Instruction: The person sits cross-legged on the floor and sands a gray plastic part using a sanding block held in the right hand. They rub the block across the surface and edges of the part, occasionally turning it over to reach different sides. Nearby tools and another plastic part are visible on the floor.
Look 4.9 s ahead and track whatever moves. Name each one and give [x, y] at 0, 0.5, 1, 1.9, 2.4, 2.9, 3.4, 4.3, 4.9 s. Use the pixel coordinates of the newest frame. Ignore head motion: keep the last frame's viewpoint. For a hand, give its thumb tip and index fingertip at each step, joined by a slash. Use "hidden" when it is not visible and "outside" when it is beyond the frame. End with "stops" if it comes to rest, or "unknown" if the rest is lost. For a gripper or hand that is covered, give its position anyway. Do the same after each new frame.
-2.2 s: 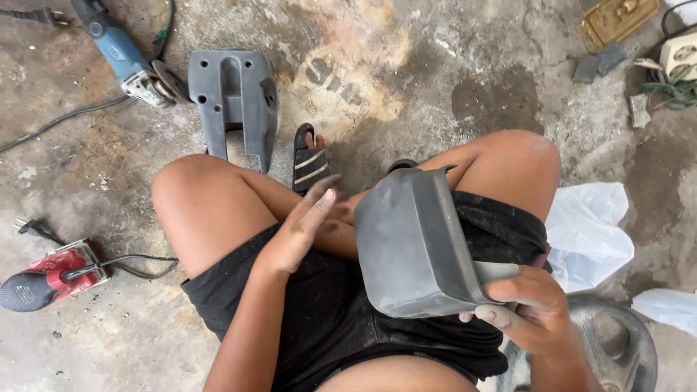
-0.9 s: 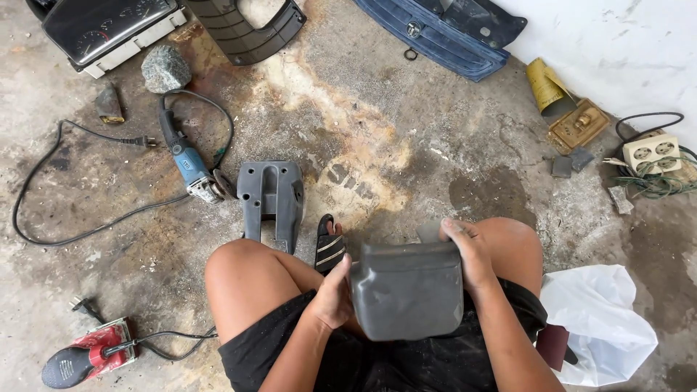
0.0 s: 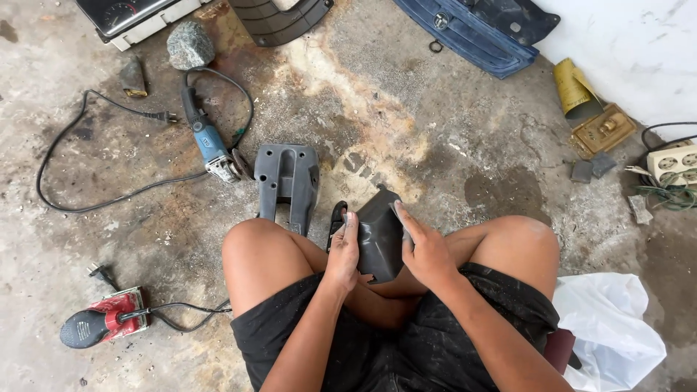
gray curved plastic cover: [379, 235] [365, 219] [361, 202] [369, 214] [369, 215] [374, 218] [338, 210] [340, 209] [356, 200]
small gray sandpaper piece: [404, 226] [385, 234] hidden hidden hidden hidden [382, 204] [382, 173] [383, 214]
left hand: [356, 208]/[375, 228] [364, 214]/[370, 228] [376, 211]/[376, 227] [385, 220]/[383, 231] [380, 215]/[379, 224] [380, 218]/[379, 230] [324, 211]/[331, 219] [338, 207]/[342, 218] [377, 212]/[370, 223]
right hand: [410, 238]/[393, 202] [390, 236]/[379, 208] [405, 227]/[389, 197] [414, 238]/[405, 230] [376, 252]/[376, 224] [428, 197]/[396, 197] [392, 201]/[398, 188] [385, 178]/[387, 161] [386, 219]/[396, 196]

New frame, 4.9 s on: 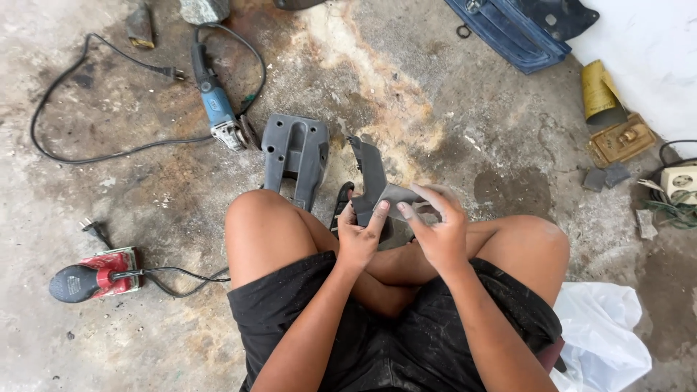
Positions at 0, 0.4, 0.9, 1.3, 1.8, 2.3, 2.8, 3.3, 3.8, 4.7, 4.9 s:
gray curved plastic cover: [370, 182] [376, 179] [377, 180] [369, 195] [391, 200] [383, 193] [390, 195] [386, 187] [384, 187] [386, 209] [381, 213]
small gray sandpaper piece: [399, 199] [402, 204] [398, 198] [399, 206] [421, 197] hidden hidden hidden hidden [403, 189] hidden
left hand: [391, 197]/[382, 207] [401, 204]/[390, 220] [392, 206]/[383, 210] [373, 199]/[373, 206] [393, 202]/[386, 208] [386, 204]/[386, 219] [400, 211]/[395, 227] [391, 205]/[388, 229] [374, 198]/[378, 223] [375, 207]/[381, 229] [361, 197]/[370, 221]
right hand: [400, 205]/[414, 183] [408, 205]/[421, 193] [412, 213]/[415, 215] [415, 216]/[419, 221] [420, 188]/[426, 185] [387, 218]/[382, 186] [412, 183]/[390, 175] [422, 189]/[403, 178] [388, 217]/[396, 183] [401, 219]/[394, 175] [401, 210]/[390, 173]

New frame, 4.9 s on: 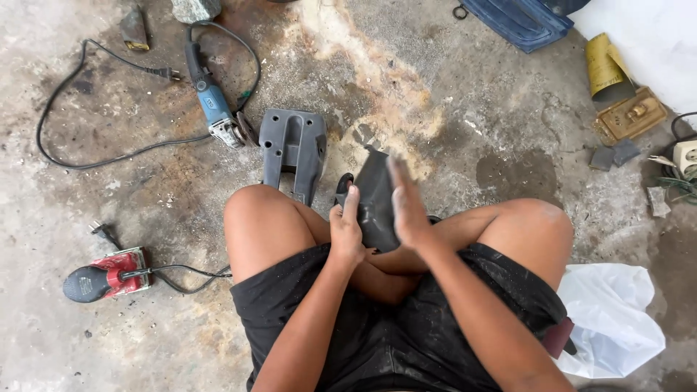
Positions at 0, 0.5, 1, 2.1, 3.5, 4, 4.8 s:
gray curved plastic cover: [375, 201] [402, 206] [417, 209] [409, 212] [376, 196] [373, 189] [382, 193]
left hand: [354, 186]/[365, 210] [361, 184]/[377, 198] [382, 190]/[388, 202] [393, 207]/[390, 226] [361, 185]/[352, 205] [364, 191]/[361, 201] [383, 204]/[387, 220]
right hand: [392, 196]/[381, 160] [378, 246]/[385, 190] [379, 245]/[389, 192] [401, 217]/[428, 188] [364, 234]/[378, 193] [375, 220]/[381, 184] [415, 192]/[400, 170]

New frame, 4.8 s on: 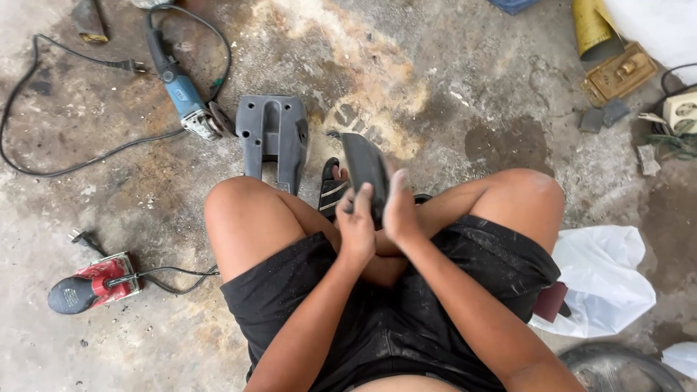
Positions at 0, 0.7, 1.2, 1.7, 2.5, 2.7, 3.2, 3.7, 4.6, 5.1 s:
gray curved plastic cover: [366, 176] [359, 184] [375, 174] [382, 171] [390, 179] [380, 179] [376, 165] [374, 183] [376, 213] [384, 245]
small gray sandpaper piece: hidden hidden hidden hidden hidden hidden hidden hidden [414, 211] [427, 243]
left hand: [368, 187]/[374, 204] [360, 177]/[368, 191] [387, 192]/[389, 209] [390, 194]/[388, 213] [388, 193]/[386, 220] [375, 184]/[376, 218] [374, 189]/[380, 212] [348, 205]/[351, 236] [350, 238]/[353, 258] [350, 245]/[340, 227]
right hand: [399, 174]/[384, 151] [389, 172]/[370, 153] [409, 155]/[382, 153] [406, 160]/[389, 148] [411, 158]/[398, 138] [402, 174]/[385, 147] [398, 190]/[382, 161] [403, 207]/[390, 163] [399, 228]/[411, 184] [408, 262]/[418, 218]

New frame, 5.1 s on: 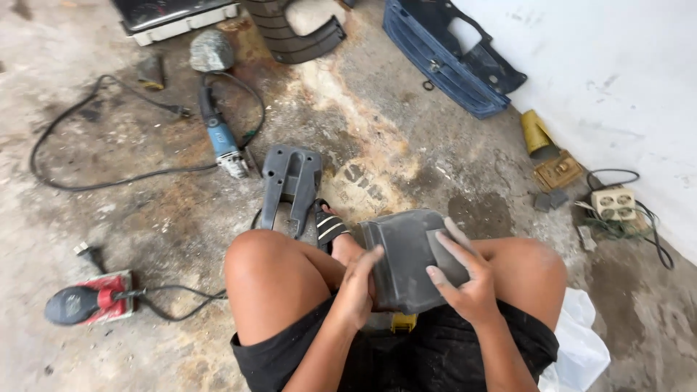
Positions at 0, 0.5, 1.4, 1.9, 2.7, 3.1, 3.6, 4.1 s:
gray curved plastic cover: [409, 259] [386, 246] [367, 218] [370, 229] [371, 222] [367, 222] [365, 225] [362, 228]
small gray sandpaper piece: [446, 255] [408, 246] [373, 228] hidden hidden hidden hidden hidden
left hand: [385, 255]/[366, 251] [376, 224]/[373, 232] [336, 204]/[356, 224] [350, 225]/[364, 245] [363, 232]/[370, 244] [355, 231]/[366, 247] [348, 231]/[361, 247] [343, 231]/[359, 248]
right hand: [431, 270]/[439, 235] [391, 266]/[401, 230] [362, 256]/[365, 232] [361, 252]/[367, 203] [386, 254]/[379, 206] [376, 257]/[375, 204] [369, 264]/[369, 207] [363, 256]/[370, 206]

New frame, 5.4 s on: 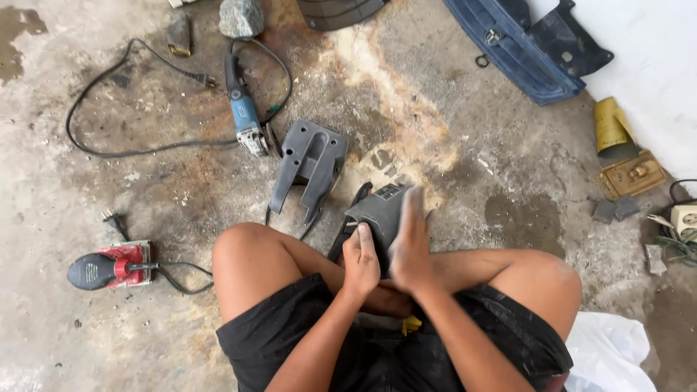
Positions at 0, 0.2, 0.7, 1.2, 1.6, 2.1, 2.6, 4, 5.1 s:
gray curved plastic cover: [380, 220] [381, 220] [369, 228] [392, 249] [375, 235] [374, 227] [377, 235] [374, 233] [369, 226]
small gray sandpaper piece: hidden hidden [410, 235] [415, 240] [404, 237] [409, 223] [402, 246] [386, 243] [384, 241]
left hand: [360, 225]/[374, 247] [347, 219]/[366, 242] [323, 205]/[348, 213] [358, 211]/[381, 237] [350, 204]/[373, 240] [342, 211]/[370, 230] [335, 206]/[367, 224] [328, 227]/[352, 241] [323, 226]/[348, 235]
right hand: [377, 250]/[396, 199] [365, 277]/[382, 216] [385, 284]/[397, 236] [381, 292]/[402, 236] [380, 284]/[399, 226] [383, 275]/[407, 216] [367, 301]/[387, 249] [363, 308]/[374, 240] [367, 303]/[372, 239]

